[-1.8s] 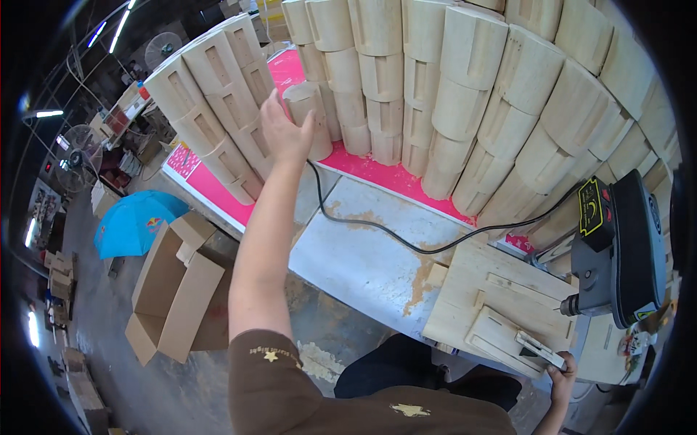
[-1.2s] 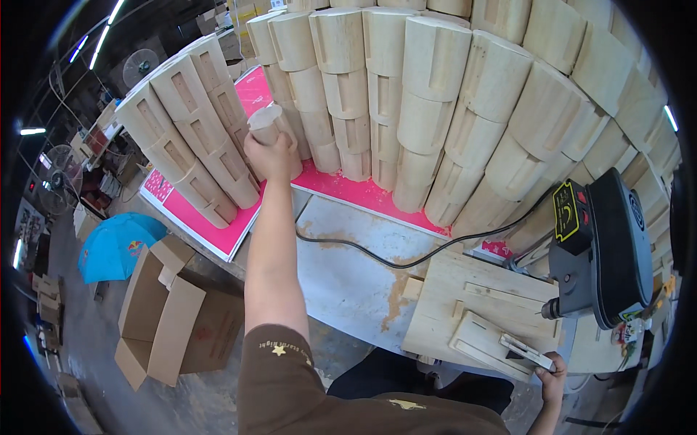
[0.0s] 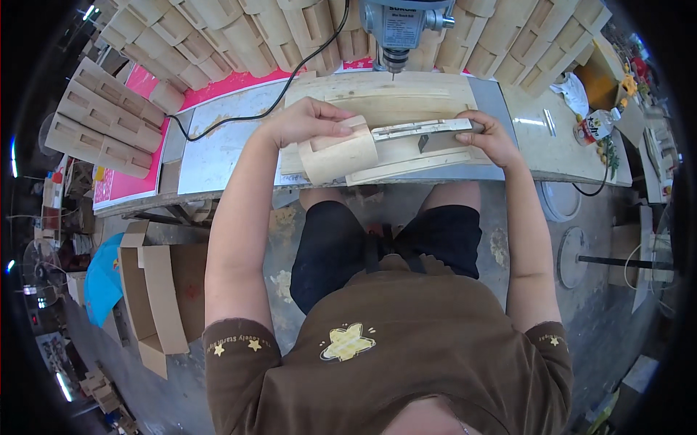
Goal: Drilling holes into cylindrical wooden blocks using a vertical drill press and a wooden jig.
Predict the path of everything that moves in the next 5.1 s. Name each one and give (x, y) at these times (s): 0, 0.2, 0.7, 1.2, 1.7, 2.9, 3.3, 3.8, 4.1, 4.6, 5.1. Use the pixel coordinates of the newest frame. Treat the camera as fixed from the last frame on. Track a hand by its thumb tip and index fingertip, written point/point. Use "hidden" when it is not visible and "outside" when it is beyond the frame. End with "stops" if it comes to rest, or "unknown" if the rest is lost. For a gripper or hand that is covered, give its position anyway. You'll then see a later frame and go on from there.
grooved cylindrical wooden block: (337, 151) (338, 157) (383, 149) (386, 136) (375, 104) (374, 107) (375, 107) (397, 105) stops
wooden jig with guide arm: (419, 150) (419, 151) (423, 147) (419, 143) (409, 108) (409, 111) (410, 111) (429, 110) stops
metal drill press feed lever: hidden hidden hidden hidden hidden (456, 45) (453, 50) outside (464, 19) (451, 53) outside
left hand: (348, 133)/(353, 121) (351, 139)/(356, 128) (311, 91)/(320, 89) (378, 169)/(352, 138) (363, 139)/(348, 108) (358, 138)/(347, 112) (358, 138)/(348, 112) (377, 132)/(367, 113) stops
right hand: (457, 138)/(453, 122) (456, 138)/(452, 122) (447, 143)/(445, 125) (452, 142)/(461, 120) (434, 105)/(441, 85) (461, 72)/(460, 72) (454, 78)/(452, 75) outside outside/(474, 10) (447, 85)/(441, 80) outside

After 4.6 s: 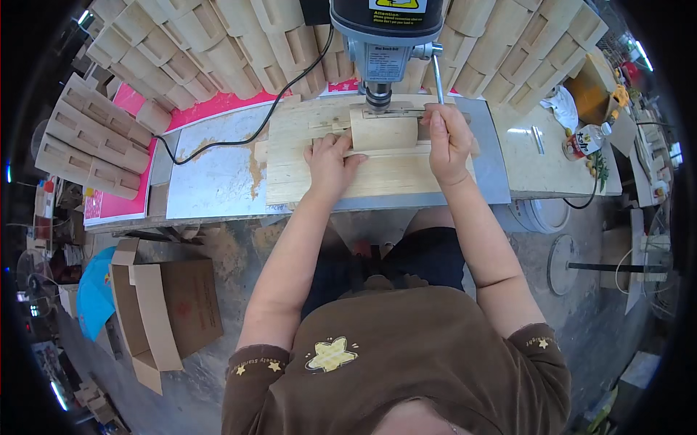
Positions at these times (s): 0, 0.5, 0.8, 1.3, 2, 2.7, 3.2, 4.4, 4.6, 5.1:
grooved cylindrical wooden block: (383, 129) (386, 128) (383, 129) (320, 154) (324, 180) (379, 159) (359, 129) (360, 129) (360, 130) (382, 128)
wooden jig with guide arm: (415, 136) (418, 133) (416, 132) (398, 147) (388, 177) (411, 163) (393, 133) (395, 134) (396, 134) (415, 133)
metal drill press feed lever: (438, 80) (449, 16) (448, 11) (448, 11) hidden hidden hidden (443, 74) (438, 77) (442, 24)
left hand: (362, 157)/(354, 138) (361, 159)/(355, 133) (365, 158)/(354, 134) (305, 178)/(295, 165) (299, 168)/(298, 186) (365, 198)/(344, 165) (343, 162)/(328, 131) unknown
right hand: (433, 114)/(427, 108) outside (446, 46)/(440, 39) (428, 136)/(431, 119) (416, 162)/(417, 145) (427, 157)/(431, 132) (407, 128)/(413, 103) (444, 104)/(442, 99) (429, 111)/(428, 105) outside

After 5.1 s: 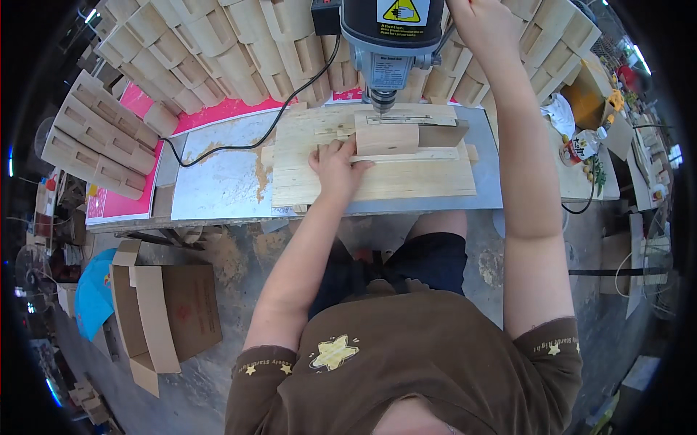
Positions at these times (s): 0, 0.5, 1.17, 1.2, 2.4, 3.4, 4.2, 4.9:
grooved cylindrical wooden block: (387, 135) (389, 136) (388, 136) (388, 135) (292, 168) (349, 172) (383, 133) (370, 135)
wooden jig with guide arm: (418, 140) (420, 140) (419, 142) (419, 141) (398, 168) (396, 177) (412, 139) (402, 140)
metal drill press feed lever: (445, 36) (453, 64) (445, 85) (447, 79) hidden hidden hidden (460, 21)
left hand: (369, 164)/(359, 137) (371, 165)/(360, 137) (370, 164)/(359, 139) (370, 165)/(358, 140) (279, 175)/(274, 175) (326, 157)/(325, 175) (365, 172)/(348, 138) (350, 167)/(339, 140)
right hand: outside/(464, 3) (464, 53)/(472, 68) (441, 108)/(441, 104) (449, 97)/(449, 94) (435, 156)/(436, 139) (426, 165)/(427, 147) (425, 137)/(426, 112) outside

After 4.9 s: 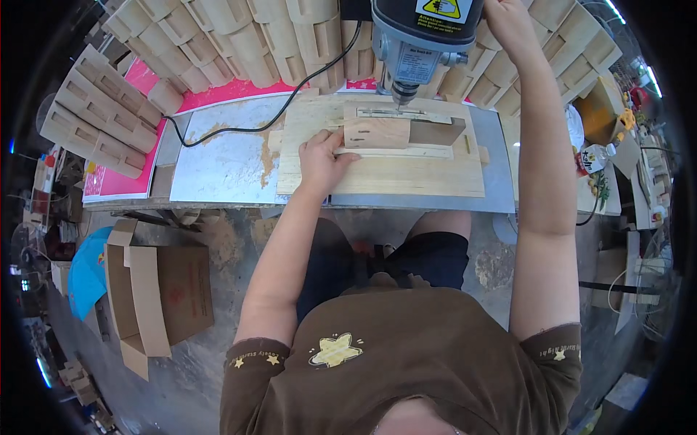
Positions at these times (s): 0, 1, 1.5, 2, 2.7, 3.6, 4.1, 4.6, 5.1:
grooved cylindrical wooden block: (377, 128) (372, 130) (395, 130) (395, 131) (397, 130) (361, 142) (209, 167) (210, 165) (143, 157)
wooden jig with guide arm: (409, 135) (406, 136) (426, 136) (427, 139) (428, 137) (409, 153) (404, 167) (408, 167) (411, 168)
metal drill press feed lever: (479, 22) (460, 84) (465, 27) (463, 74) (469, 67) (476, 18) hidden hidden hidden
left hand: (355, 159)/(345, 131) (351, 160)/(343, 136) (372, 158)/(366, 133) (373, 157)/(365, 136) (372, 156)/(365, 135) (339, 165)/(325, 139) (210, 172)/(196, 160) (222, 182)/(197, 174) (159, 160)/(143, 166)
right hand: outside (458, 108)/(458, 107) outside (471, 96)/(468, 99) (471, 69)/(476, 67) (450, 147)/(452, 131) (450, 161)/(452, 144) (454, 164)/(456, 146) (460, 170)/(464, 152)

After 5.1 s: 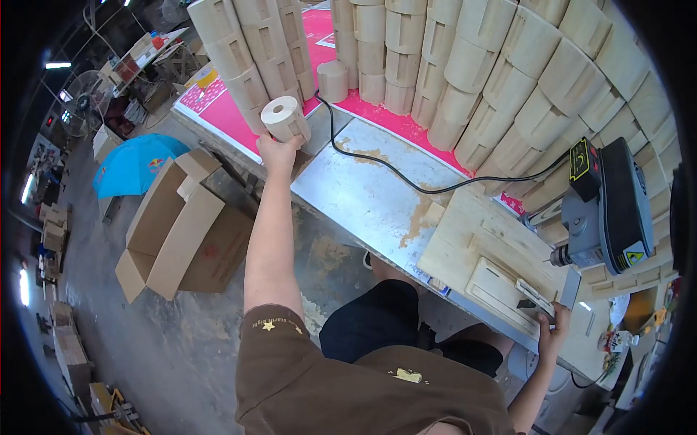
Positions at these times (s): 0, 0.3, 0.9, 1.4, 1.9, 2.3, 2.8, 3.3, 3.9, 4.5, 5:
grooved cylindrical wooden block: (285, 122) (298, 114) (309, 114) stops
grooved cylindrical wooden block: (332, 82) (332, 82) (332, 82) (333, 78) (340, 68) (417, 171) (468, 282) (484, 289) (483, 285) (507, 294) (517, 286)
wooden jig with guide arm: (510, 296) (509, 298) (508, 300) (510, 306) (510, 311) (504, 298) (517, 303) (518, 304) (517, 305) (523, 310) (531, 302)
left hand: (301, 138)/(278, 129) (312, 130)/(290, 122) (348, 102)/(318, 87) (350, 77)/(311, 74) (347, 60)/(311, 50) (414, 144)/(382, 92) (500, 277)/(501, 237) (505, 281)/(488, 265) (476, 295)/(461, 269) (491, 310)/(494, 261) (493, 300)/(503, 270)
right hand: (541, 317)/(552, 306) (540, 321)/(550, 310) (540, 322)/(551, 312) (537, 325)/(549, 319) (536, 331)/(548, 323) (535, 314)/(548, 304) (541, 312)/(553, 302) (541, 311)/(553, 299) (540, 312)/(554, 301) (538, 312)/(553, 299) (541, 303)/(555, 292)

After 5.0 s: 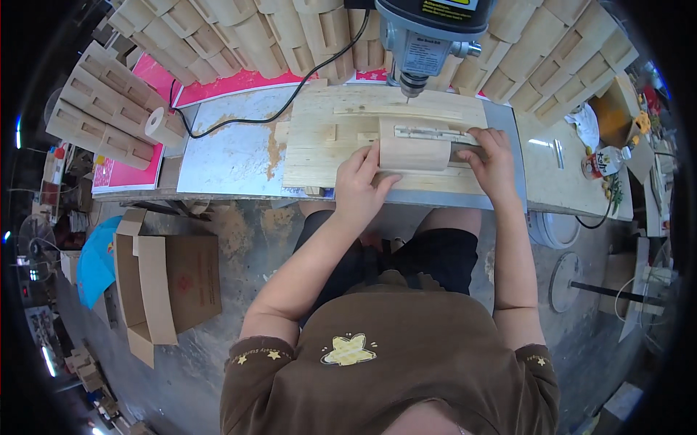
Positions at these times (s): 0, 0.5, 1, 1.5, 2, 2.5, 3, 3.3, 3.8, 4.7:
grooved cylindrical wooden block: (415, 147) (388, 121) (386, 121) (387, 122) (389, 121) (412, 123) (414, 122) (415, 122) (418, 120) (306, 139)
wooden jig with guide arm: (444, 156) (422, 128) (422, 129) (423, 130) (423, 130) (445, 132) (446, 130) (442, 131) (448, 128) (424, 158)
metal drill press feed lever: hidden (498, 12) (488, 21) (484, 71) (479, 82) (489, 18) (484, 75) (476, 83) (498, 14) (487, 9)
left hand: (397, 176)/(380, 139) (368, 155)/(358, 123) (366, 152)/(358, 124) (365, 153)/(357, 126) (368, 151)/(359, 131) (387, 152)/(381, 125) (388, 149)/(382, 126) (390, 149)/(381, 124) (392, 149)/(382, 123) (299, 161)/(284, 134)
right hand: (464, 152)/(471, 131) (437, 119)/(447, 94) outside (489, 96)/(488, 93) (472, 111)/(473, 107) outside (488, 101)/(485, 103) (467, 115)/(461, 106) outside (467, 160)/(469, 143)

